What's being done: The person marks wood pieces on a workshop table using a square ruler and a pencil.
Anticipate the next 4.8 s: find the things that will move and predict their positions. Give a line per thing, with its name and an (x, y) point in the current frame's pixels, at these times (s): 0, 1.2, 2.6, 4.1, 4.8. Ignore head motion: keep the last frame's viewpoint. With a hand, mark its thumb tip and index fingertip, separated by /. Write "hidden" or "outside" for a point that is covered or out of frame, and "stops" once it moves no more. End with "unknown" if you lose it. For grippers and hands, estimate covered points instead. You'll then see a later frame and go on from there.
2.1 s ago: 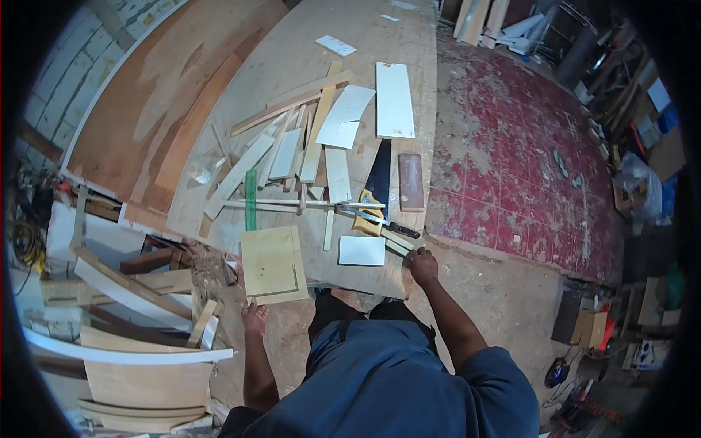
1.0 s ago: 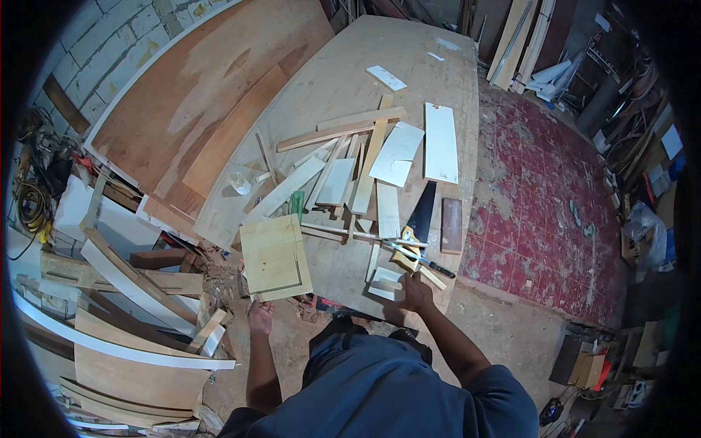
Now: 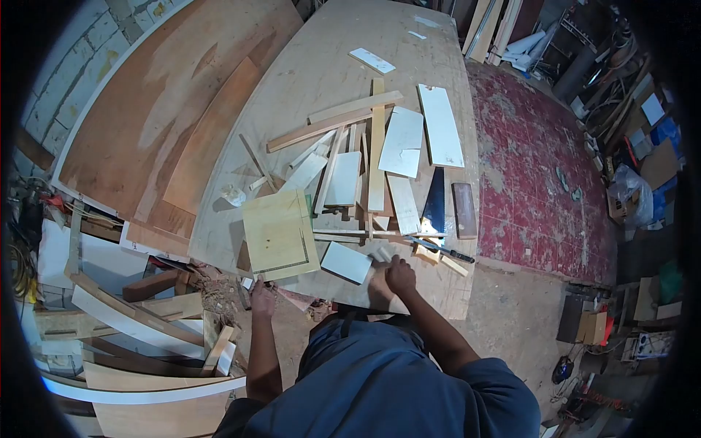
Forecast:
square plywood panel: (279, 234) (398, 270) (396, 298) (463, 281) (459, 281)
narrow saw with black handle: (447, 251) (447, 253) (453, 225) (500, 304) (488, 275)
short pale wood strip: (384, 255) (337, 268) stops
thin pale wood strip: (377, 257) (341, 260) stops
left hand: (258, 276)/(262, 274) (350, 276)/(352, 275) (356, 311)/(353, 305) (439, 265)/(439, 265) (439, 297)/(438, 270)
right hand: (388, 269)/(395, 263) (465, 260)/(468, 258) (455, 236)/(455, 248) (488, 314)/(487, 313) (483, 290)/(480, 286)

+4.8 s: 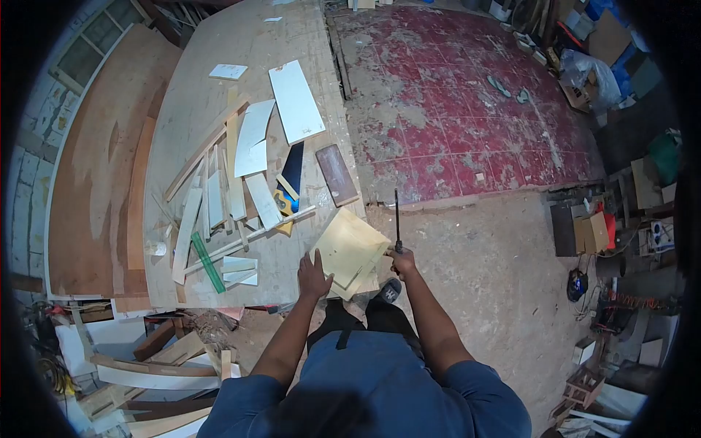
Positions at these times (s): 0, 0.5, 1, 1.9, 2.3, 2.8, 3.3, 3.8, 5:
square plywood panel: (348, 252) (358, 263) (359, 263) (354, 262) (354, 263) (355, 260) (354, 259) hidden (354, 259)
narrow saw with black handle: (398, 230) (389, 230) (398, 232) (383, 238) (376, 237) (374, 236) (375, 240) (376, 246) (377, 251)
left hand: (331, 276)/(316, 250) (349, 271)/(339, 255) (373, 253)/(362, 226) (371, 253)/(366, 225) (371, 254)/(368, 227) stops
right hand: (388, 251)/(386, 247) (382, 256)/(382, 252) (395, 254)/(392, 251) (381, 262)/(386, 256) (378, 259)/(384, 240) (374, 264)/(381, 245) (376, 269)/(382, 251) (376, 269)/(383, 253) (378, 271)/(384, 271)

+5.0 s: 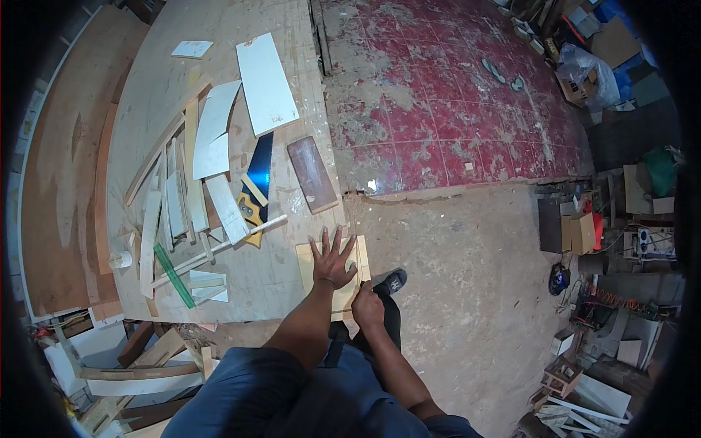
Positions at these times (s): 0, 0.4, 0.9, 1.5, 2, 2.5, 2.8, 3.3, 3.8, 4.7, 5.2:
narrow saw with black handle: (359, 268) (359, 267) (360, 265) (359, 256) (356, 238) (359, 257) (355, 236) (353, 230) (355, 239) stops
right hand: (361, 292)/(367, 291) (360, 292)/(366, 290) (363, 290)/(368, 290) (361, 281)/(367, 281) (355, 261)/(363, 262) (363, 283)/(367, 281) (356, 260)/(362, 258) (354, 253)/(361, 254) (354, 265)/(363, 261) (353, 263)/(364, 260) (356, 258)/(363, 259)

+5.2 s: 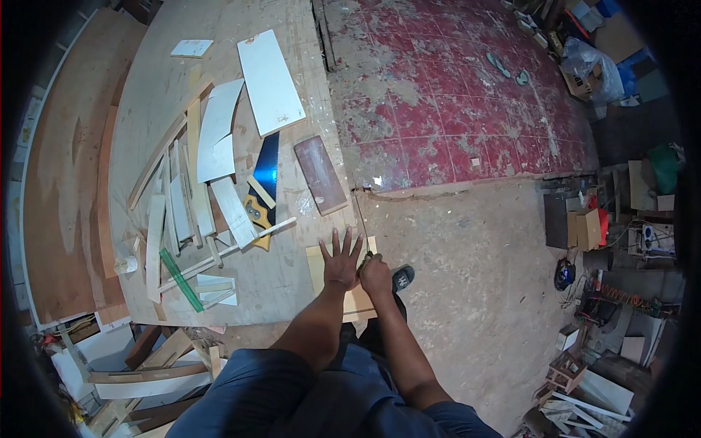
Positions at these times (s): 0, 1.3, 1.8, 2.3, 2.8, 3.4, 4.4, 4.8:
right hand: (367, 260)/(374, 260) (369, 274)/(374, 276) (359, 265)/(366, 269) (366, 260)/(370, 262) (366, 255)/(371, 258) (369, 268)/(373, 272) (364, 255)/(368, 258) (366, 260)/(373, 264)

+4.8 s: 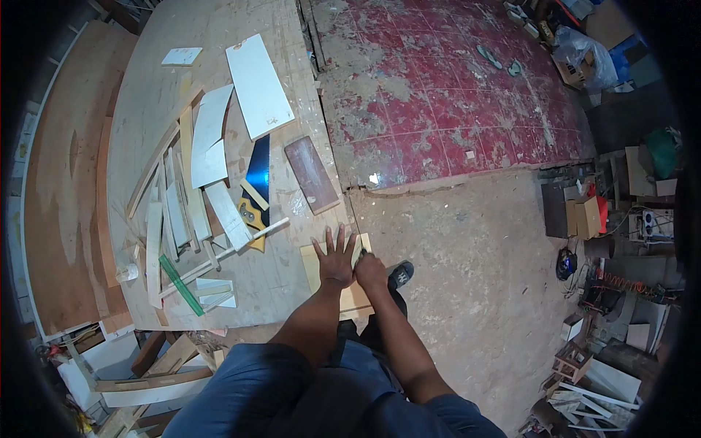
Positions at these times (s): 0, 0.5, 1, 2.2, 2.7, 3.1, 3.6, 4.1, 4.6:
narrow saw with black handle: (359, 237) (361, 247) (363, 248) (360, 238) (360, 242) (364, 254) (365, 255) (364, 252) (362, 249)
right hand: (360, 256)/(367, 261) (363, 266)/(369, 271) (364, 270)/(370, 273) (361, 260)/(365, 265) (361, 264)/(367, 269) (365, 275)/(369, 279) stops

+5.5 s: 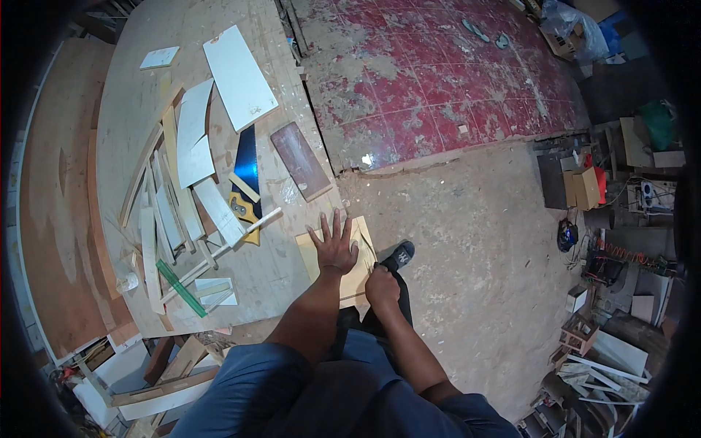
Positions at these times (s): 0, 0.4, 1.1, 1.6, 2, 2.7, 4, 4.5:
narrow saw with black handle: (370, 250) (365, 251) (360, 233) (361, 234) (362, 239) (369, 258) (367, 251) (364, 242)
right hand: (376, 272)/(380, 276) (369, 275)/(373, 277) (363, 253)/(366, 259) (364, 256)/(368, 259) (366, 265)/(368, 266) (374, 276)/(380, 278) (369, 268)/(374, 267) (368, 263)/(372, 263)

